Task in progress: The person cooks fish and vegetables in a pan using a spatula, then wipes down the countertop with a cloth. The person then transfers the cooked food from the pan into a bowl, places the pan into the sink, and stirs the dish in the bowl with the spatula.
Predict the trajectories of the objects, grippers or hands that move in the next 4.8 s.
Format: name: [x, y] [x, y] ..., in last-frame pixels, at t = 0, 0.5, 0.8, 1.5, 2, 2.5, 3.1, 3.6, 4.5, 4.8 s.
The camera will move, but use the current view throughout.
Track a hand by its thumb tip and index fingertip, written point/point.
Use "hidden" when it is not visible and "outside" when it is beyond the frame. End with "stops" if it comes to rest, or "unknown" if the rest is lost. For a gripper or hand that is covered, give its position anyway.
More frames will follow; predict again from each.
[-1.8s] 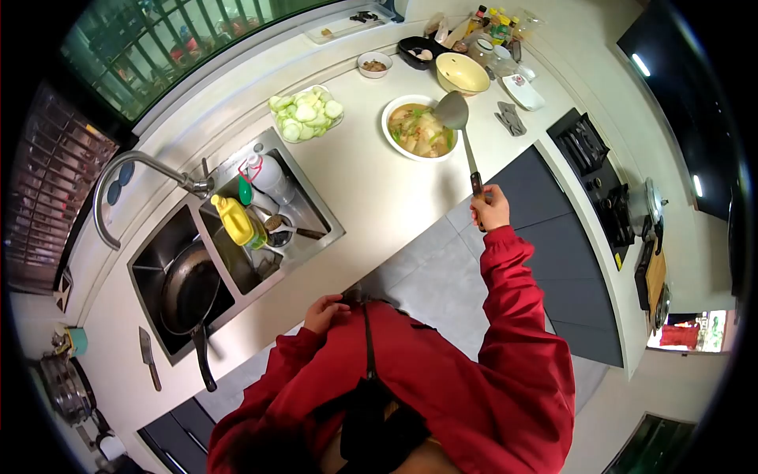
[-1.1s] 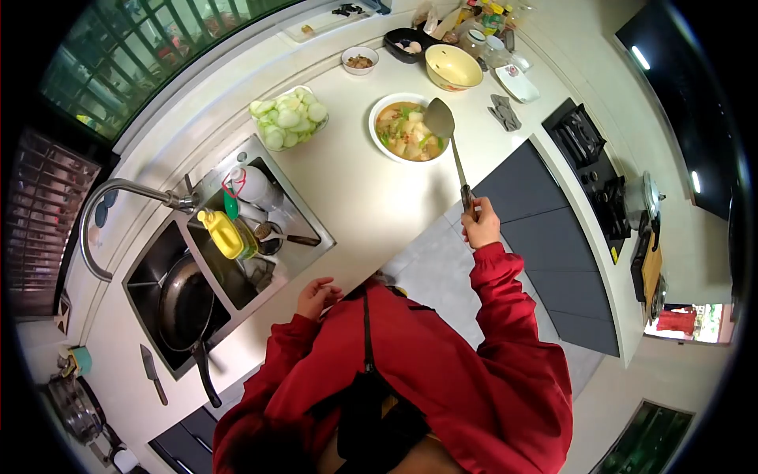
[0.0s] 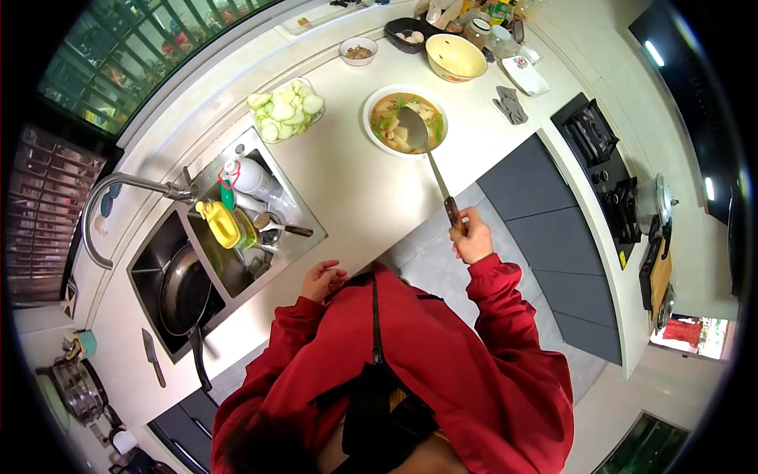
metal spatula with wooden handle: [432, 161] [451, 149] [452, 144] [442, 162] [447, 149] [444, 138] [454, 134] [455, 105] [482, 105] [474, 88]
right hand: [455, 230]/[459, 220] [473, 218]/[478, 209] [472, 215]/[477, 205] [468, 230]/[473, 219] [480, 219]/[483, 209] [470, 195]/[472, 186] [499, 186]/[499, 168] [514, 136]/[501, 115] [530, 115]/[517, 101] [522, 110]/[512, 98]

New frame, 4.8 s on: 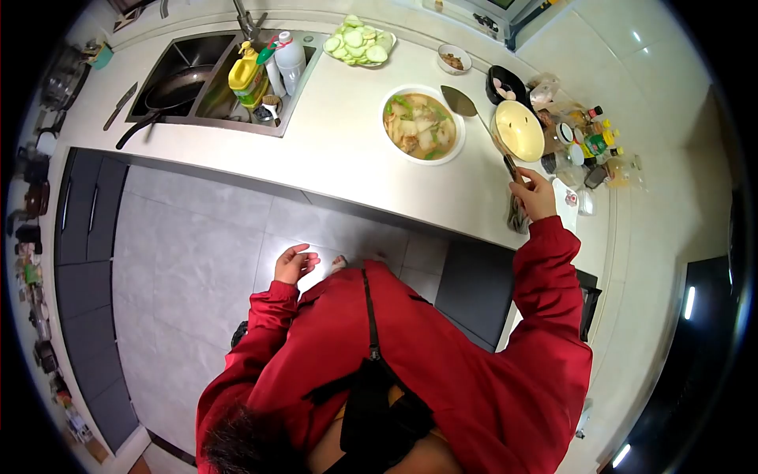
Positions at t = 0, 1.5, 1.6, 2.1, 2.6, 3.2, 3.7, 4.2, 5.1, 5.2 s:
metal spatula with wooden handle: [488, 130] [495, 151] [493, 146] [482, 133] [492, 140] [463, 109] [466, 113] [483, 124] [492, 152] [495, 146]
left hand: [303, 256]/[306, 247] [363, 251]/[361, 242] [363, 250]/[361, 242] [360, 254]/[360, 246] [359, 254]/[360, 245] [356, 257]/[356, 248] [360, 253]/[360, 244] stops
right hand: [513, 187]/[515, 173] [542, 187]/[550, 159] [541, 187]/[549, 160] [527, 171]/[527, 153] [539, 178]/[536, 161] [505, 139]/[507, 129] [503, 141]/[505, 129] [530, 165]/[531, 155] [537, 189]/[539, 176] [540, 186]/[541, 173]

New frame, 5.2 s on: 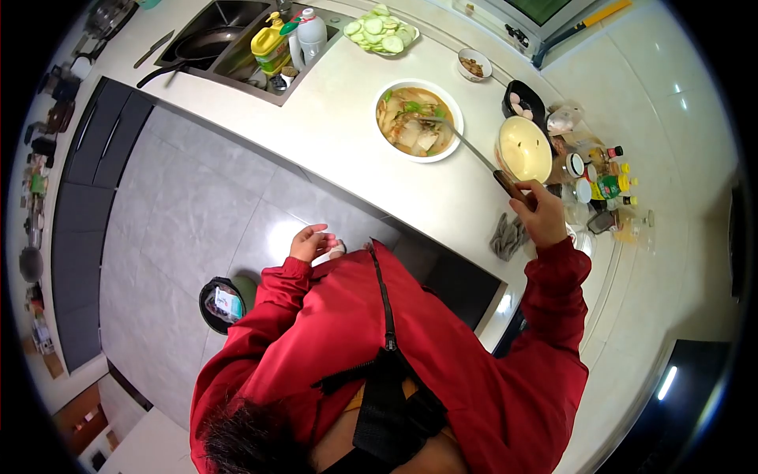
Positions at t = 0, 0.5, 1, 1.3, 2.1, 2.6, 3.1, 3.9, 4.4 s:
metal spatula with wooden handle: [473, 148] [458, 131] [467, 119] [468, 130] [473, 135] [467, 141] [462, 144] [480, 161] [486, 165]
right hand: [516, 203]/[521, 189] [499, 175]/[503, 164] [501, 172]/[505, 165] [502, 182]/[505, 177] [500, 191]/[502, 190] [496, 200]/[497, 199] [498, 195]/[500, 192] [528, 208]/[530, 194] [538, 213]/[539, 197]

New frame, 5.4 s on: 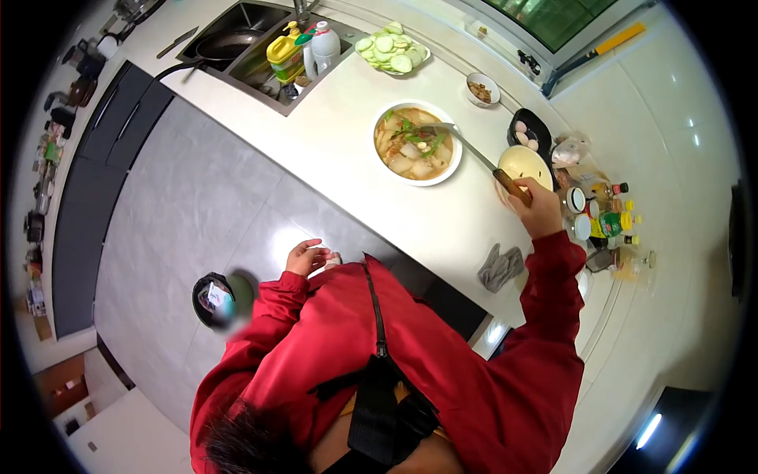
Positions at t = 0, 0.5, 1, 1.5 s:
metal spatula with wooden handle: [473, 150] [467, 150] [272, 68] [202, 46]
left hand: [316, 250]/[319, 242] [308, 241]/[310, 234] [232, 203]/[238, 198] [161, 169]/[165, 164]
right hand: [515, 198]/[519, 186] [514, 214]/[511, 211] [307, 97]/[309, 96] [213, 48]/[213, 53]

